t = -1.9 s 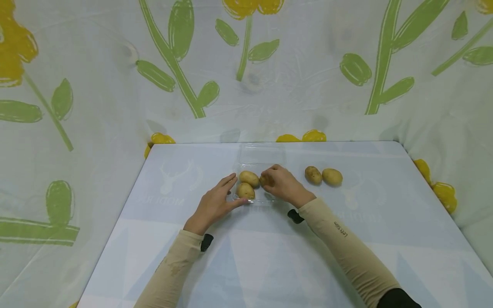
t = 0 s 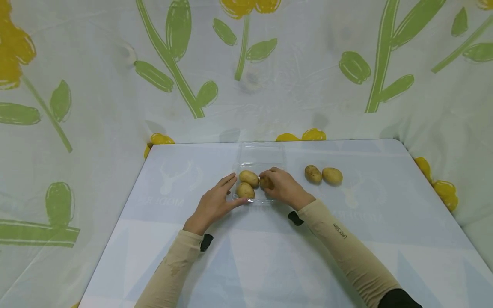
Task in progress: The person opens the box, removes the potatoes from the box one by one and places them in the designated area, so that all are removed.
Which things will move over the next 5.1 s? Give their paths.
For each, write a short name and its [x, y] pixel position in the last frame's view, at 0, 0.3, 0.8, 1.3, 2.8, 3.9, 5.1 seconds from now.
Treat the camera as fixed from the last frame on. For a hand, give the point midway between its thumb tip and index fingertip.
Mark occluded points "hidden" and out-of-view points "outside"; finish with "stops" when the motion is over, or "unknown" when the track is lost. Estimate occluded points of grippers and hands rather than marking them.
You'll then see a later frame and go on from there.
small brownish potato: [266, 182] [266, 182] [271, 178] [284, 174] [318, 186] stops
right hand: [261, 185] [261, 183] [266, 180] [279, 174] [314, 188] [316, 191] [308, 176]

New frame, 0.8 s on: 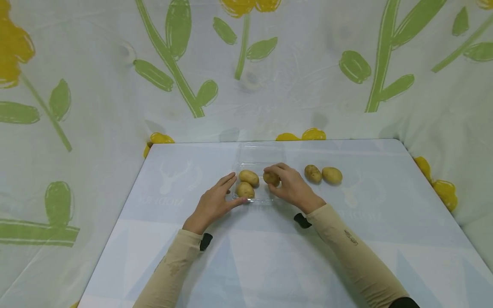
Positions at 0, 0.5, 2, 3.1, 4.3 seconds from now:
small brownish potato: [271, 178] [284, 174] [318, 186] stops
right hand: [265, 179] [278, 174] [314, 188] [316, 190] [307, 176]

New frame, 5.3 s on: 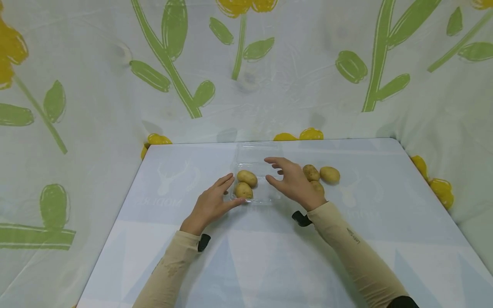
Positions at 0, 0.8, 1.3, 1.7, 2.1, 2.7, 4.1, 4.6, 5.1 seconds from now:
oblong yellow potato: [246, 178] [246, 178] [246, 177] [247, 178] [253, 180] [259, 181] [258, 174] [264, 173] [280, 173]
right hand: [264, 169] [246, 174] [243, 178] [243, 179] [247, 183] [253, 184] [252, 175] [257, 174] [273, 174]

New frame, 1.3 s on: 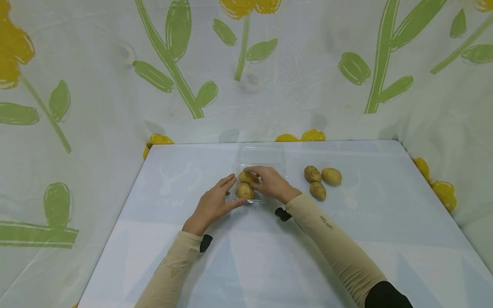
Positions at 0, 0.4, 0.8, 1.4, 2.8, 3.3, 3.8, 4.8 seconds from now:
oblong yellow potato: [248, 178] [248, 178] [255, 181] [261, 182] [261, 175] [266, 174] [282, 174] [327, 177]
right hand: [245, 178] [245, 180] [249, 183] [255, 184] [254, 176] [259, 174] [275, 175] [323, 176]

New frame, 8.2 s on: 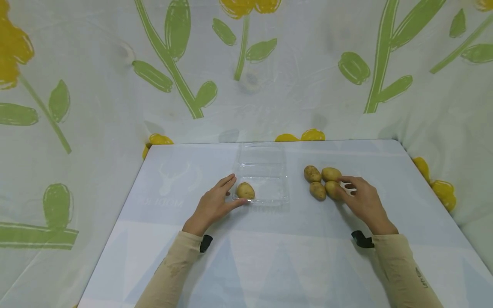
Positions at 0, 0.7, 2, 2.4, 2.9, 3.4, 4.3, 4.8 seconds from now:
right hand: [337, 184] [331, 176] [287, 171] [277, 169] [261, 173] [250, 180] [241, 187] [241, 187]

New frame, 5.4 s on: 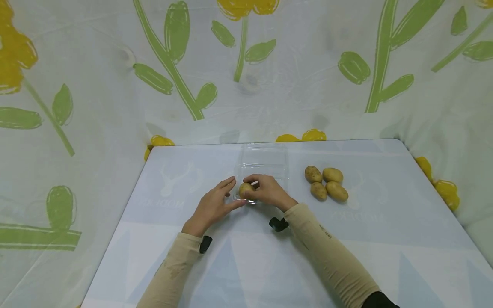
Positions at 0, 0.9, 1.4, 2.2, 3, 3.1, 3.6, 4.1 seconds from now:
round yellow potato: [246, 191] [256, 184] [268, 185] [301, 188] [318, 195] [319, 195] [325, 202] [326, 207]
right hand: [241, 189] [250, 181] [262, 181] [297, 185] [315, 191] [317, 193] [322, 198] [322, 203]

